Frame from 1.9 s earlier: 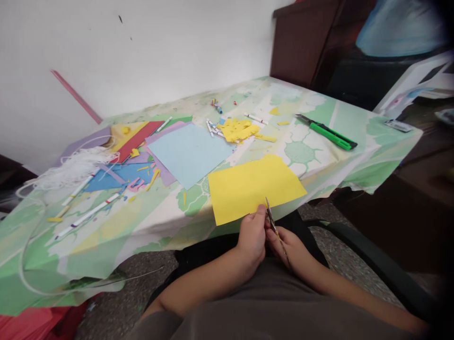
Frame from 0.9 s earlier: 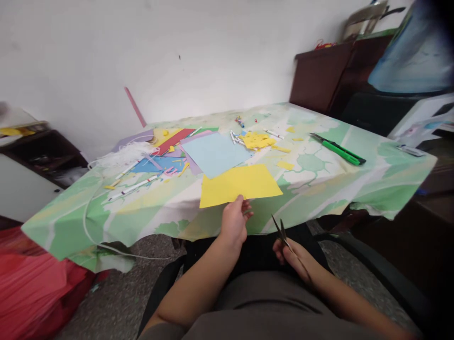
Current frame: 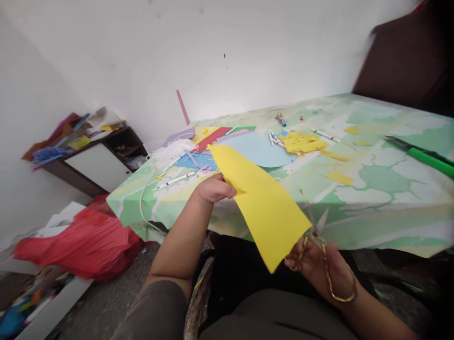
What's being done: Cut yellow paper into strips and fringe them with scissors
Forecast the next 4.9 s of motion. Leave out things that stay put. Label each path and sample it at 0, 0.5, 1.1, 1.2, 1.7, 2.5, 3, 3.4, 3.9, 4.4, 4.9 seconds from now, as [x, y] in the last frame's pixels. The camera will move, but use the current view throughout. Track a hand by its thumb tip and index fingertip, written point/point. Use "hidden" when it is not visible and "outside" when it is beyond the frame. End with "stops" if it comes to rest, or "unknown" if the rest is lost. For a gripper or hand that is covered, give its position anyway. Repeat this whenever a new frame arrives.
yellow paper sheet: [264, 206] [305, 189] [311, 214] [307, 215] stops
gold-handled scissors: [317, 242] [344, 233] [340, 287] [331, 289] [323, 286] [312, 277] stops
left hand: [240, 190]/[242, 179] [275, 188]/[279, 192] [302, 233]/[300, 237] [300, 233]/[297, 236] [298, 234]/[296, 234] [292, 247]/[293, 244] [290, 246]/[291, 243] [290, 247]/[292, 244] [291, 248]/[291, 244] [292, 249]/[292, 245] [290, 241]/[287, 242]
right hand: [329, 242]/[299, 252] [316, 219]/[313, 211] [323, 289]/[335, 311] [317, 293]/[330, 313] [308, 290]/[318, 308] [297, 276]/[304, 293] [295, 275]/[304, 292] [298, 274]/[303, 291] [300, 276]/[303, 293] [304, 277]/[305, 292] [298, 275]/[309, 293]

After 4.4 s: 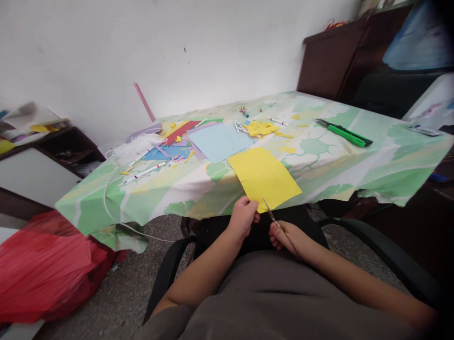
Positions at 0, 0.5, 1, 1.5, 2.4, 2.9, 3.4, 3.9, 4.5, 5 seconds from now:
gold-handled scissors: [275, 222] [274, 222] [273, 224] [270, 215] [268, 212] [264, 204] [260, 205] [261, 203] stops
left hand: [258, 206]/[257, 203] [256, 200]/[253, 201] [258, 195]/[258, 198] [262, 199]/[261, 206] [261, 199]/[261, 205] [262, 204]/[261, 208] [255, 202]/[257, 204] [259, 207]/[261, 207] stops
right hand: [268, 223]/[271, 237] [264, 225]/[274, 237] [262, 226]/[273, 236] [260, 215]/[264, 228] [256, 218]/[265, 227] [261, 209]/[260, 224] [258, 207]/[256, 225] [255, 203]/[258, 221] [251, 207]/[259, 218] [250, 206]/[257, 217]

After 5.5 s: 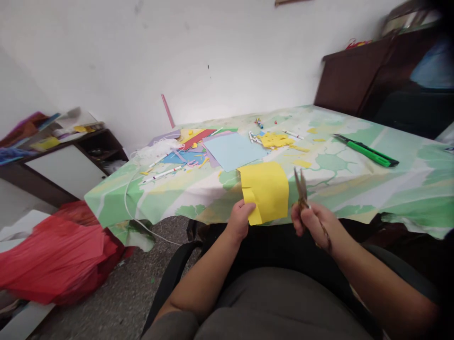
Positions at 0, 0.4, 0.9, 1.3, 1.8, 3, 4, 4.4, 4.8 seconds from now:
yellow paper sheet: [266, 191] [270, 200] [271, 199] [272, 190] [279, 181] [315, 176] stops
gold-handled scissors: [304, 200] [255, 166] [256, 167] [258, 161] [265, 151] [287, 192] [291, 222] [293, 223] [295, 228]
yellow paper strip: hidden hidden hidden [252, 208] [245, 205] [268, 217] [263, 229] [268, 244] [264, 252]
left hand: [256, 205]/[260, 202] [255, 205]/[259, 201] [258, 210]/[261, 208] [257, 208]/[261, 207] [250, 202]/[251, 205] [270, 212]/[267, 219] [274, 212]/[274, 217] [279, 220]/[283, 222] [276, 225]/[281, 231]
right hand: [298, 206]/[293, 222] [248, 177]/[261, 169] [249, 176]/[263, 167] [252, 170]/[265, 163] [266, 158]/[270, 159] [270, 199]/[273, 199] [277, 233]/[295, 235] [289, 236]/[309, 236] [286, 242]/[309, 242]

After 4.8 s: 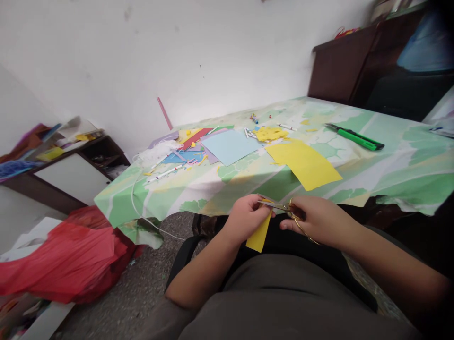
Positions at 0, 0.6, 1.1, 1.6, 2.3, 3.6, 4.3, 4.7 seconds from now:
yellow paper strip: [260, 231] [255, 235] [258, 228] [255, 225] [263, 227] [262, 229] [262, 228] [266, 220]
right hand: [280, 223]/[300, 221] [280, 224]/[301, 223] [282, 223]/[304, 221] [281, 223]/[300, 221] [283, 226]/[305, 225] [287, 228]/[307, 224] [288, 228]/[310, 221] [289, 227]/[310, 219]

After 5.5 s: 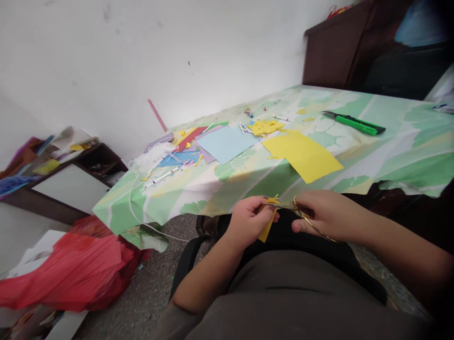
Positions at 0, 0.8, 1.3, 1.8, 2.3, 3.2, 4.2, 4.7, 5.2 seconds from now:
yellow paper strip: [268, 221] [267, 221] [266, 218] [266, 217] [268, 212] [271, 201] [268, 209] [269, 216] [270, 219]
left hand: [274, 205]/[278, 217] [276, 202]/[276, 212] [279, 202]/[278, 211] [277, 202]/[278, 214] [276, 203]/[279, 210] [276, 204]/[277, 215] [277, 204]/[278, 216] [281, 203]/[280, 212] [283, 206]/[281, 213]
right hand: [288, 225]/[308, 219] [286, 222]/[306, 217] [288, 218]/[305, 215] [287, 221]/[306, 217] [289, 220]/[308, 215] [287, 224]/[306, 219] [288, 225]/[305, 220] [288, 226]/[301, 221] [293, 226]/[294, 227]

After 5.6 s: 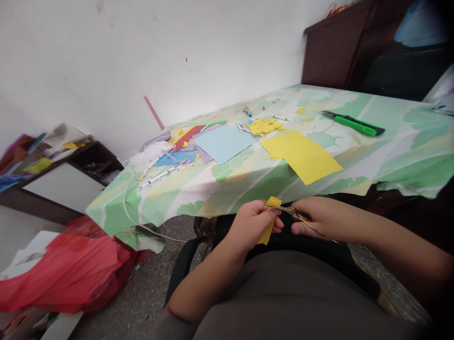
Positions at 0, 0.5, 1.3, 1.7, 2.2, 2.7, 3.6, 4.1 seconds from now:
yellow paper strip: [270, 221] [266, 222] [273, 206] [270, 205] [268, 209] [271, 201] [268, 208] [272, 201]
left hand: [282, 207]/[281, 216] [281, 210]/[279, 216] [280, 210]/[282, 227] [278, 210]/[279, 221] [277, 206]/[277, 217] [277, 206]/[279, 217] [275, 205]/[276, 215] [276, 207]/[279, 220]
right hand: [289, 228]/[297, 226] [287, 229]/[303, 223] [292, 235]/[305, 229] [288, 233]/[303, 228] [290, 232]/[309, 225] [289, 230]/[304, 226] stops

